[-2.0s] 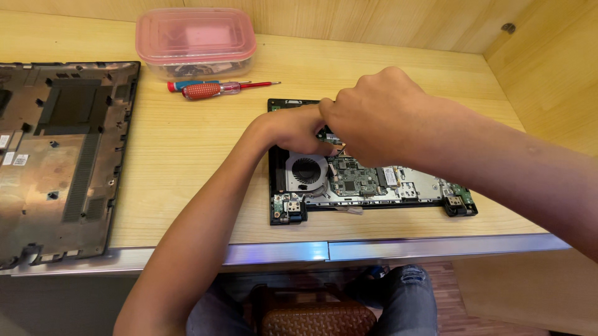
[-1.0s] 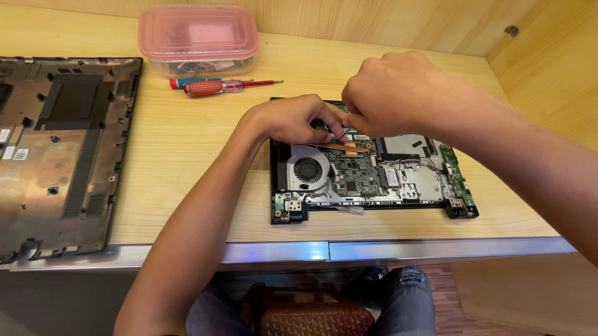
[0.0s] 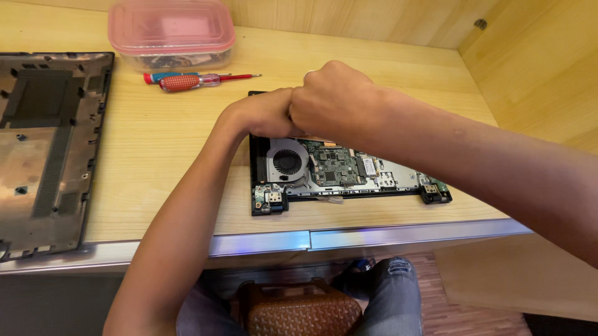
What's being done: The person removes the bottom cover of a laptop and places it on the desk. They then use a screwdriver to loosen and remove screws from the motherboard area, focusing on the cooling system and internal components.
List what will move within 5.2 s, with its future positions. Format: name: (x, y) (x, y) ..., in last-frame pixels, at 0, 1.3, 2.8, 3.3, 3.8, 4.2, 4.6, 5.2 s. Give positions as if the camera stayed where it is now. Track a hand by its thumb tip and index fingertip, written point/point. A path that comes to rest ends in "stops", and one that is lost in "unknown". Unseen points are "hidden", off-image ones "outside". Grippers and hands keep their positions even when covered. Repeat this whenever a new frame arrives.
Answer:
left hand: (302, 132)/(292, 130) (301, 130)/(316, 133) stops
right hand: (317, 117)/(322, 121) (347, 95)/(319, 106) (339, 96)/(334, 101) (337, 99)/(345, 105) (344, 101)/(340, 107) (347, 102)/(342, 111) (328, 101)/(339, 106) (324, 109)/(313, 98)

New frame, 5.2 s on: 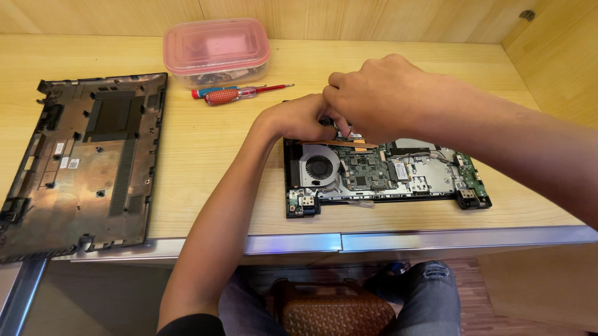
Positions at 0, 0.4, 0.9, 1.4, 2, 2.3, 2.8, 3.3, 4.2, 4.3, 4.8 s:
small blue-handled screwdriver: hidden hidden hidden hidden hidden hidden hidden hidden (385, 85) (401, 78) (453, 83)
left hand: (328, 135)/(343, 139) (329, 135)/(328, 133) (330, 133)/(345, 139) (330, 134)/(345, 140) (329, 133)/(347, 138) (330, 134)/(346, 139) (333, 138)/(347, 138) (333, 137)/(350, 140) (348, 143)/(350, 141) (354, 146)/(348, 140) (342, 147)/(336, 139)
right hand: (353, 117)/(343, 106) (344, 117)/(352, 106) (351, 116)/(350, 107) (340, 119)/(358, 99) (362, 117)/(359, 108) (365, 116)/(364, 120) (369, 123)/(365, 124) (367, 118)/(377, 116) (383, 92)/(403, 83) (398, 84)/(416, 80) (451, 87)/(455, 87)

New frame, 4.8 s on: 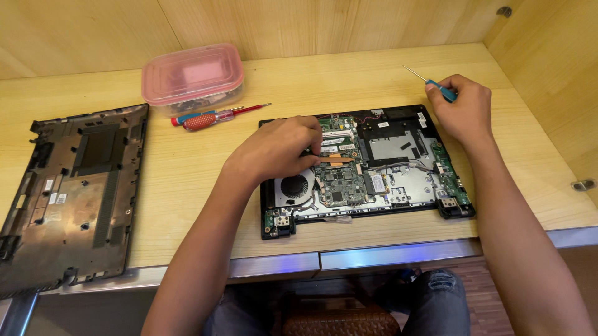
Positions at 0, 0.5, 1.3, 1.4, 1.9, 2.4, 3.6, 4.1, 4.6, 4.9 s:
small blue-handled screwdriver: (434, 86) (417, 95) (413, 96) (411, 96) (408, 97) (409, 94) (396, 110) (389, 127) (383, 125) (361, 126)
left hand: (316, 163)/(310, 155) (316, 159)/(315, 153) (321, 163)/(317, 151) (333, 167)/(330, 146) (341, 167)/(333, 149) (339, 167)/(330, 150) (324, 151)/(333, 154) (323, 152)/(352, 152) (324, 152)/(350, 151) (318, 152)/(346, 153)
right hand: (431, 90)/(436, 90) (417, 99)/(421, 99) (412, 100)/(416, 99) (411, 98)/(413, 97) (407, 100)/(411, 100) (407, 97)/(412, 100) (394, 114)/(395, 112) (383, 133)/(386, 135) (376, 132)/(383, 132) (362, 128)/(369, 122)

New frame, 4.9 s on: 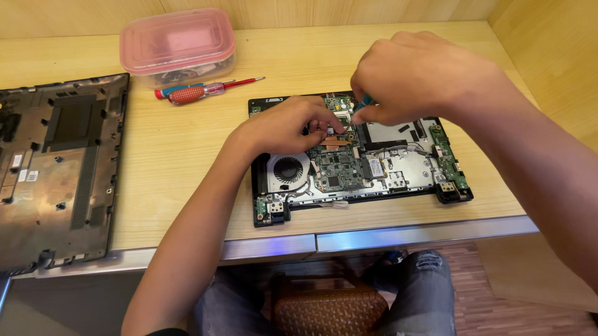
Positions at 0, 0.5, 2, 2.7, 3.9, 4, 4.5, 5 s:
small blue-handled screwdriver: (361, 105) hidden hidden hidden (330, 117) (331, 116) (329, 121) (327, 121)
copper heat pipe heatsink: (332, 143) (332, 143) (317, 142) stops
left hand: (314, 133)/(343, 135) (317, 132)/(341, 135) (310, 136)/(314, 135) (308, 138)/(311, 135) (314, 150)/(314, 136) stops
right hand: (362, 107)/(370, 101) (330, 107)/(368, 96) (327, 108)/(340, 108) (323, 125)/(336, 98) (331, 127)/(343, 118) (331, 127)/(340, 119) (333, 126)/(334, 122) (329, 122)/(332, 121)

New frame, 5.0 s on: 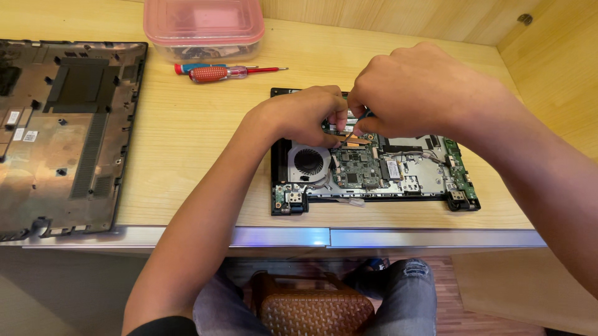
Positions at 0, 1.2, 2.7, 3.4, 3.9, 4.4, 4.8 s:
small blue-handled screwdriver: (363, 118) hidden (460, 80) (448, 88) (445, 89) (451, 95) (449, 95)
copper heat pipe heatsink: (345, 139) hidden (349, 133) (350, 137) (352, 138) (330, 134) (328, 136)
left hand: (338, 146)/(338, 132) (336, 144)/(338, 130) (334, 136)/(330, 133) (336, 138)/(333, 134) (342, 136)/(332, 134) (315, 104)/(310, 106) (304, 135)/(300, 123)
right hand: (366, 119)/(367, 119) (353, 121)/(355, 116) (451, 83)/(465, 96) (442, 90)/(455, 100) (441, 91)/(454, 101) (442, 94)/(458, 97) (449, 99)/(456, 94)

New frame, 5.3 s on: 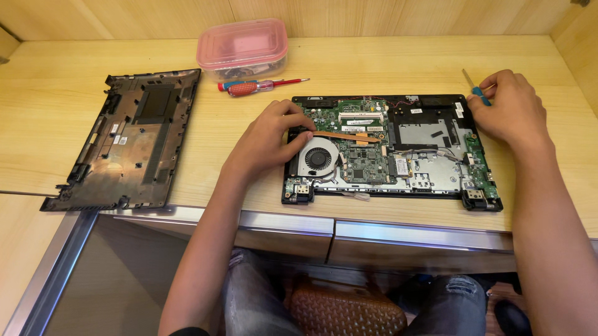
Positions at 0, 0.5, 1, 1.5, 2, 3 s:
copper heat pipe heatsink: (333, 135) (333, 133) (333, 132) (333, 131) (334, 126) (321, 130)
left hand: (310, 134)/(314, 132) (309, 132)/(310, 131) (309, 129)/(309, 130) (310, 129)/(312, 130) (309, 123)/(312, 124) (293, 111)/(298, 120)

